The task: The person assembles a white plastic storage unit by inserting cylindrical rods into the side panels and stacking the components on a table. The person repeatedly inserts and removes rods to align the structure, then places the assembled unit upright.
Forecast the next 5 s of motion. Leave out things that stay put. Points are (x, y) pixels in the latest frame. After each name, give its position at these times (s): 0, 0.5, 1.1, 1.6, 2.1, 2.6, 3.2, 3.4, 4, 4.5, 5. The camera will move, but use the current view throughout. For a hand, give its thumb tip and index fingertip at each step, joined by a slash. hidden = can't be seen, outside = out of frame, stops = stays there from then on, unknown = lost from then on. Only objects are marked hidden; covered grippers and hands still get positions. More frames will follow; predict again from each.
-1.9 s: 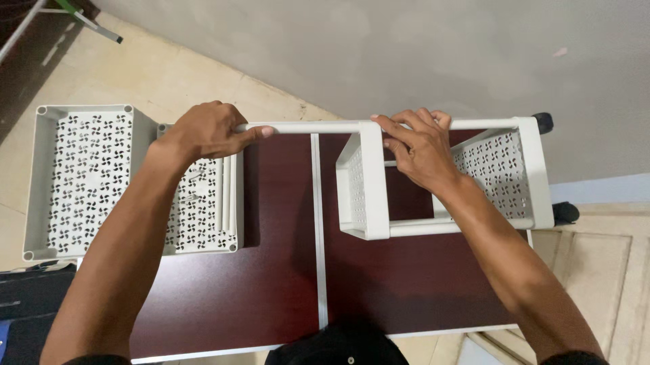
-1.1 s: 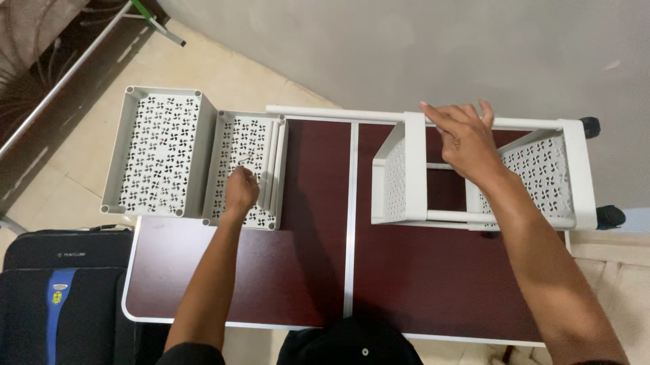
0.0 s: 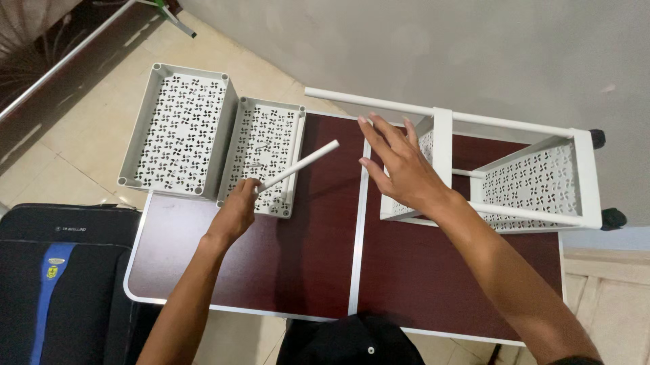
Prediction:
white wheeled storage rack: (493, 172) (495, 179) (505, 178) stops
white plastic rod: (295, 168) (344, 177) (386, 192) (384, 197) (376, 195) (372, 190) (369, 194) (369, 193) (373, 193) (368, 192) (375, 181)
left hand: (252, 196)/(257, 186) (305, 185)/(289, 176) (333, 190)/(314, 184) (329, 195)/(314, 191) (336, 198)/(311, 190) (337, 192)/(306, 194) (328, 198)/(305, 188) (332, 196)/(304, 192) (345, 194)/(314, 198) (332, 195)/(310, 185) (336, 180)/(313, 176)
right hand: (361, 164)/(360, 120) (393, 180)/(389, 165) (427, 218)/(451, 162) (425, 218)/(453, 163) (422, 219)/(451, 166) (418, 218)/(450, 165) (421, 216)/(449, 165) (420, 215)/(451, 164) (421, 215)/(449, 163) (432, 242)/(454, 227) (414, 236)/(435, 203)

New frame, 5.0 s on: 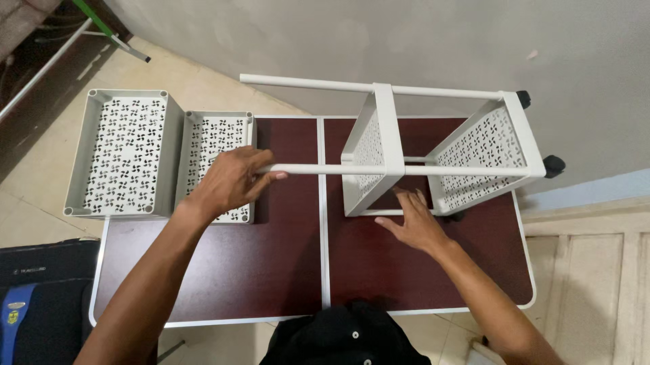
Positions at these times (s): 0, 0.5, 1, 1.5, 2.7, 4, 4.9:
white wheeled storage rack: (445, 150) (445, 163) (437, 176) (418, 167) (454, 145) (451, 151) (447, 141)
white plastic rod: (317, 169) (318, 127) (312, 151) stops
white plastic rod: (246, 137) (246, 137) (246, 137) (246, 137) (246, 137) (255, 131) (317, 93)
left hand: (282, 175)/(260, 174) (289, 129)/(270, 103) (375, 240)/(372, 238) (368, 220)/(358, 226) (385, 172)/(377, 183) (237, 158)/(230, 161) (290, 115)/(272, 113)
right hand: (377, 221)/(393, 186) (372, 188)/(388, 191) (370, 170)/(385, 176) (382, 243)/(385, 210) (401, 206)/(402, 163) (402, 159)/(439, 111) (385, 121)/(386, 98)

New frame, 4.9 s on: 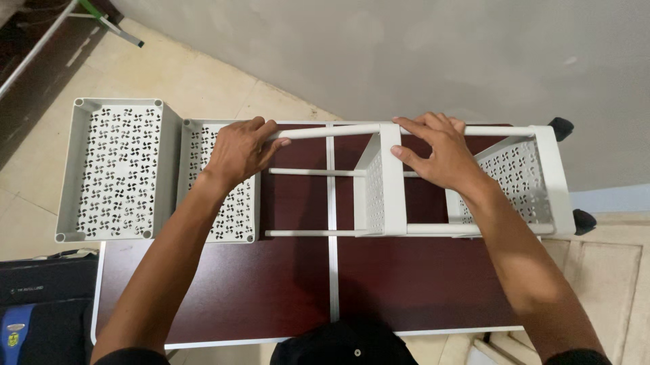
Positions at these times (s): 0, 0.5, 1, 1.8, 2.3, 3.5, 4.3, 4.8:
white plastic rod: (320, 132) (323, 129) (324, 121) (323, 130) (320, 123) (307, 145) stops
white plastic rod: (253, 198) (253, 198) (253, 198) (253, 198) (253, 198) (262, 171) (319, 226) (320, 226)
left hand: (288, 142)/(268, 138) (290, 136)/(271, 131) (297, 127)/(281, 131) (291, 141)/(266, 136) (301, 132)/(264, 146) (252, 192)/(250, 183) (296, 233)/(290, 218) (300, 230)/(290, 215)
right hand: (394, 154)/(396, 125) (408, 146)/(394, 122) (409, 143)/(395, 117) (407, 146)/(392, 125) (410, 145)/(395, 121) (408, 153)/(399, 115) (381, 236)/(391, 179) (379, 236)/(392, 183)

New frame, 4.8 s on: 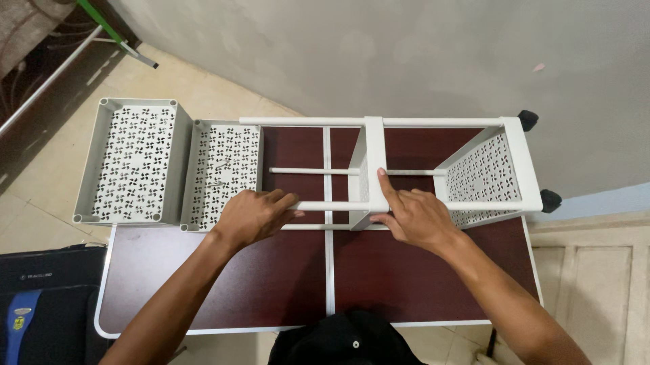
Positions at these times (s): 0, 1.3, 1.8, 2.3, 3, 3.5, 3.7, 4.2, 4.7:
white wheeled storage rack: (445, 170) (444, 172) (456, 167) (460, 166) (468, 166) (460, 169) (455, 168) (444, 172) (438, 172)
white plastic rod: (317, 206) (318, 203) (321, 193) stops
small white plastic hook: hidden (211, 188) (211, 188) (213, 190) (289, 211) (355, 212) (361, 216) (364, 193) (362, 168)
left hand: (299, 214)/(290, 201) (309, 212)/(299, 206) (203, 184)/(202, 181) (210, 196)/(211, 180) (291, 210)/(291, 204) (357, 214)/(353, 211) (359, 215)/(356, 212) (362, 193)/(360, 193) (355, 166)/(356, 168)
right hand: (373, 221)/(382, 167) (372, 222)/(382, 174) (389, 210)/(397, 160) (392, 217)/(402, 166) (395, 226)/(407, 175) (409, 237)/(412, 222) (402, 241)/(409, 214) (409, 247)/(404, 240) (421, 240)/(415, 233)

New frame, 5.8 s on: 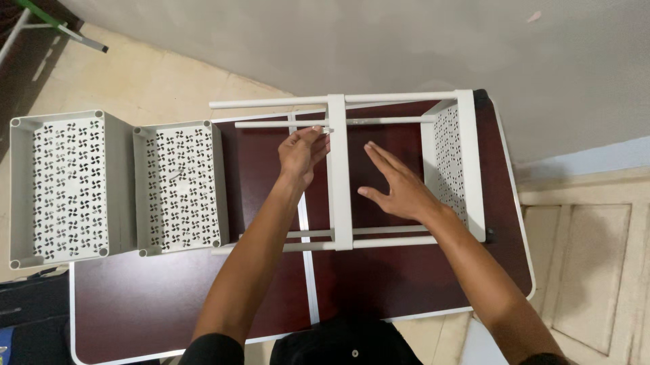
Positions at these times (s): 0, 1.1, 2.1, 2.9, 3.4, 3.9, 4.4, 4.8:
white wheeled storage rack: (406, 169) (409, 169) (408, 170) (414, 170) (420, 171) (413, 163) stops
small white plastic hook: (324, 130) (344, 138) stops
small white plastic hook: (178, 173) (178, 173) (178, 173) (178, 173) (178, 173) (180, 171) (179, 178) (192, 186)
left hand: (317, 128)/(318, 130) (337, 138)/(334, 141) (339, 138)/(337, 142) (306, 161)/(311, 163) (191, 185)/(182, 179) (180, 180)/(176, 165) (180, 183)/(178, 174) (191, 193)/(189, 183)
right hand: (359, 194)/(368, 145) (349, 195)/(353, 140) (350, 194)/(354, 142) (351, 192)/(358, 142) (347, 186)/(373, 132) (329, 191)/(341, 148) (229, 201)/(234, 154) (202, 194)/(196, 167)

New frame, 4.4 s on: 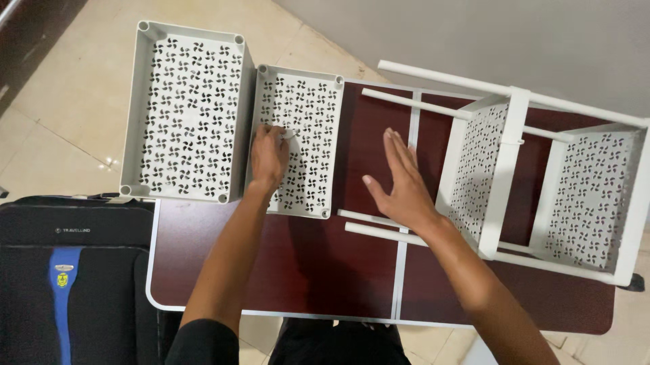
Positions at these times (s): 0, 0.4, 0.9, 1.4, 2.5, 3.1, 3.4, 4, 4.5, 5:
small white plastic hook: (287, 135) (313, 152) (385, 185) (467, 210) (492, 212) (493, 212) (496, 212) (490, 208) stops
left hand: (284, 141)/(284, 130) (309, 158)/(309, 146) (375, 187)/(376, 174) (443, 207)/(443, 196) (467, 206)/(467, 195) (464, 206)/(467, 197) (470, 206)/(471, 194) (458, 200)/(459, 199) (461, 201)/(460, 200) (464, 200)/(462, 200)
right hand: (366, 180)/(388, 131) (337, 166)/(336, 134) (390, 184)/(386, 170) (465, 215)/(466, 198) (489, 224)/(496, 198) (484, 224)/(492, 196) (483, 224)/(490, 196) (488, 224)/(501, 195) (480, 223)/(490, 194) (485, 223)/(497, 194)

